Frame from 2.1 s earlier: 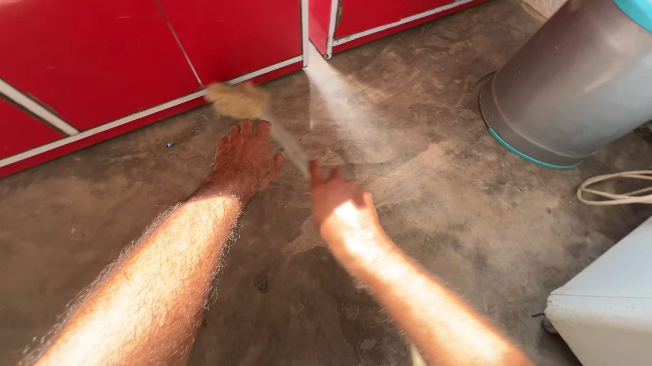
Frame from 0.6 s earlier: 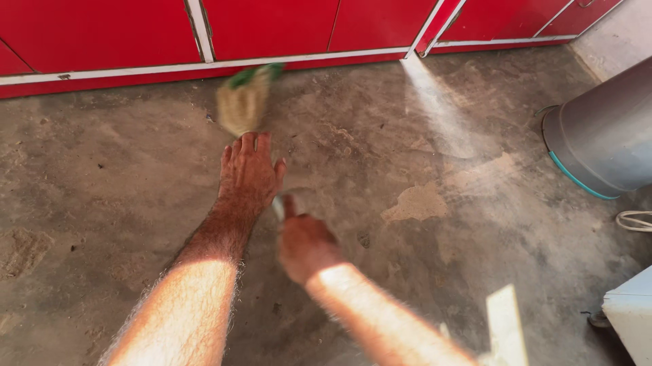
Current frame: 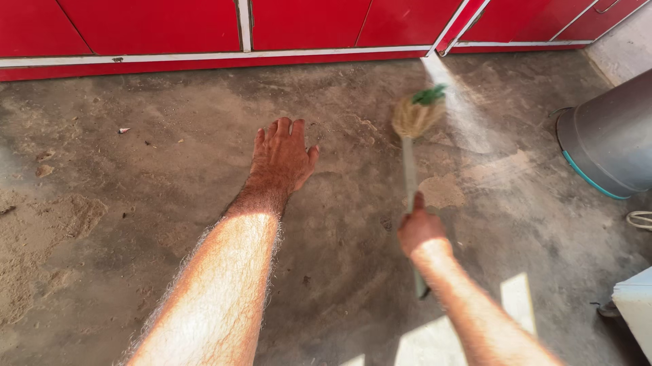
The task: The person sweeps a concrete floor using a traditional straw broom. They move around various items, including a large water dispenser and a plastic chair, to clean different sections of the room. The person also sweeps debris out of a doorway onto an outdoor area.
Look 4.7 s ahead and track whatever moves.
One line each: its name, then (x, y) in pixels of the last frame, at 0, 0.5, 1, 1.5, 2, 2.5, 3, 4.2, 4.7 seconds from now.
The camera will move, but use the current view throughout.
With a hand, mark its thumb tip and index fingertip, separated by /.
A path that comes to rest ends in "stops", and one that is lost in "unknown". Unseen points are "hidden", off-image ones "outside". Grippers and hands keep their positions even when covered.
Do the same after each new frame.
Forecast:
straw broom with pale green handle: (409, 153) (207, 110) (307, 146) (345, 142) (358, 136) (366, 139) (383, 143) (387, 144) (383, 153)
left hand: (313, 145)/(295, 120) (245, 129)/(220, 113) (316, 158)/(297, 138) (351, 154)/(333, 131) (386, 161)/(371, 143) (381, 159)/(362, 145) (390, 163)/(376, 149) (355, 185)/(344, 152) (314, 183)/(297, 154)
right hand: (404, 215)/(422, 191) (269, 203)/(270, 175) (336, 214)/(344, 193) (401, 195)/(409, 185) (400, 204)/(403, 212) (395, 220)/(406, 200) (418, 231)/(424, 205) (370, 207)/(381, 195) (368, 229)/(385, 202)

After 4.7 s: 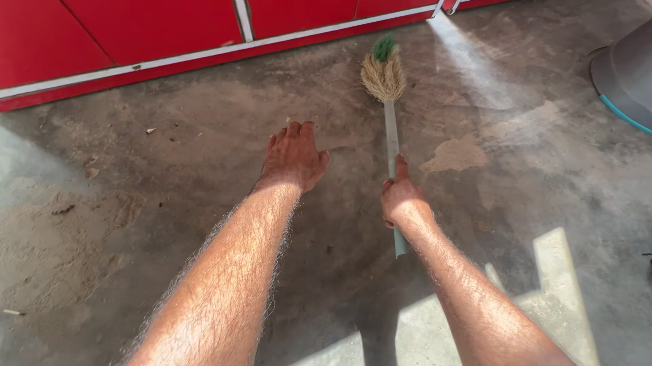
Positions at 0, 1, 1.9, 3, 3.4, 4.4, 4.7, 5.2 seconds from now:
straw broom with pale green handle: (390, 114) (180, 173) (97, 174) (223, 141) (223, 115) (158, 303) outside outside
left hand: (323, 152)/(305, 126) (176, 196)/(149, 177) (172, 192)/(145, 177) (240, 169)/(220, 149) (215, 176)/(193, 142) outside/(68, 318) outside outside
right hand: (382, 191)/(398, 164) (189, 280)/(201, 235) (163, 290)/(164, 265) (260, 235)/(267, 200) (272, 218)/(279, 191) outside outside outside

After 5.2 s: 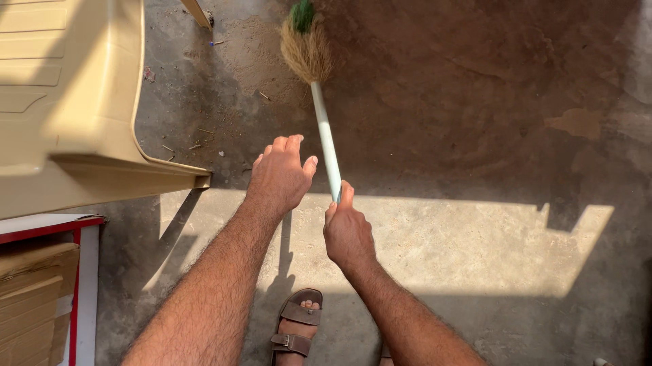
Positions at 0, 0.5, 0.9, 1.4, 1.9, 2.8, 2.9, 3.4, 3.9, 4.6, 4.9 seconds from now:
straw broom with pale green handle: (318, 97) (276, 115) (142, 104) (159, 142) (308, 131) outside outside (450, 185) (391, 195) (214, 56) (243, 173)
beige plastic armchair: (56, 97) (56, 97) (56, 97) outside outside outside outside (399, 180) stops
left hand: (312, 162)/(295, 141) (269, 150)/(251, 131) (47, 173)/outside (26, 216)/outside (106, 172)/(92, 125) outside outside (437, 215)/(445, 180) (350, 251)/(357, 235) (223, 171)/(221, 157) (210, 249)/(215, 235)
right hand: (332, 208)/(344, 189) (267, 191)/(262, 197) (89, 211)/(95, 160) (73, 202)/(120, 182) (190, 137)/(247, 146) (615, 227)/(609, 227) (602, 219)/(588, 219) (341, 229)/(346, 225) (308, 235)/(327, 233) (174, 220)/(202, 205) (166, 253)/(187, 251)

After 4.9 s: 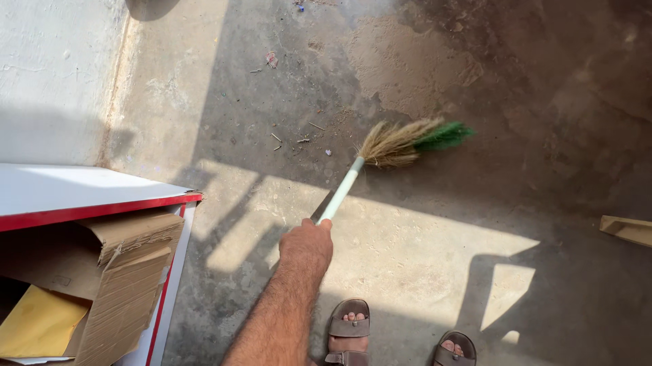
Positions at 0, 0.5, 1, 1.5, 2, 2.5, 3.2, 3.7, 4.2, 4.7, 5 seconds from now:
straw broom with pale green handle: (356, 169) (297, 74) (284, 175) (328, 55) (336, 93) (248, 169) (260, 88) (250, 106) (297, 101) outside outside
left hand: (318, 242)/(318, 227) (337, 166)/(320, 151) (378, 187)/(354, 182) (421, 165)/(399, 150) (375, 170)/(355, 158) (319, 182)/(297, 174) (319, 178)/(296, 161) (306, 167)/(282, 147) (317, 123)/(294, 102) (338, 55)/(321, 33) (331, 70)/(317, 48)
right hand: (270, 236)/(285, 237) (315, 200)/(329, 181) (414, 214)/(431, 219) (424, 88)/(447, 85) (439, 117)/(463, 111) (346, 163)/(359, 157) (360, 124)/(376, 122) (345, 127)/(356, 119) (416, 100)/(423, 99) outside (420, 71)/(434, 79)

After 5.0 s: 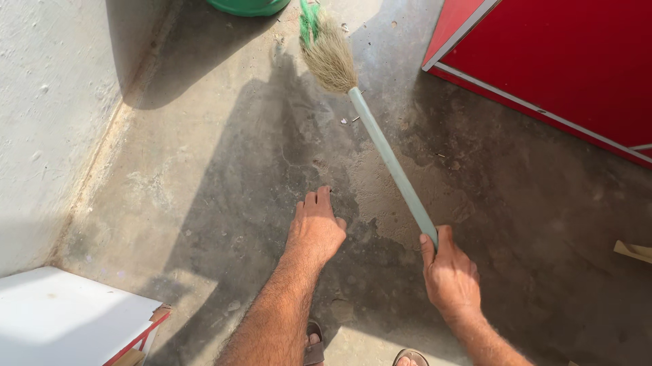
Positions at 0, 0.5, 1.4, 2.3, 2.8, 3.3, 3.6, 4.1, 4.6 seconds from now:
straw broom with pale green handle: (359, 102) (479, 222) (328, 121) outside outside (205, 65) (179, 173) (272, 65) (208, 221)
green plastic waste bin: (248, 5) (248, 5) (248, 5) outside outside (110, 114) (55, 213) (99, 208) (44, 203)
left hand: (337, 218)/(325, 187) (375, 246)/(367, 221) (317, 144)/(304, 133) outside outside/(175, 6) (158, 169)/(135, 202) (114, 308)/(111, 328) (146, 273)/(147, 296) (91, 278)/(94, 286)
right hand: (424, 235)/(435, 239) (423, 277)/(424, 287) (305, 227)/(318, 225) outside (269, 37)/outside (284, 187)/(258, 133) (292, 245)/(269, 206) (344, 143)/(347, 119) (300, 209)/(288, 193)

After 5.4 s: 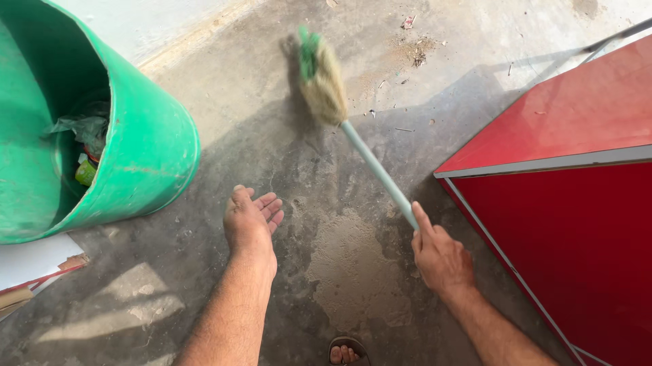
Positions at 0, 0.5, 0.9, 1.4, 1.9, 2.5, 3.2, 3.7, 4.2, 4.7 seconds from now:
straw broom with pale green handle: (349, 132) (455, 58) (421, 100) (493, 20) (441, 25) outside outside (545, 22) outside outside
left hand: (235, 190)/(248, 191) (330, 146)/(332, 149) (339, 119)/(342, 126) (351, 62)/(351, 79) outside/(403, 6) (430, 18)/(423, 33) (463, 19)/(452, 24) (460, 18)/(450, 23) outside outside
right hand: (419, 229)/(423, 199) (446, 152)/(460, 140) (424, 199)/(436, 175) (429, 117)/(454, 117) (386, 41)/(355, 42) (435, 87)/(457, 78) (535, 33)/(555, 29) (434, 79)/(444, 92) outside (474, 57)/(478, 66)

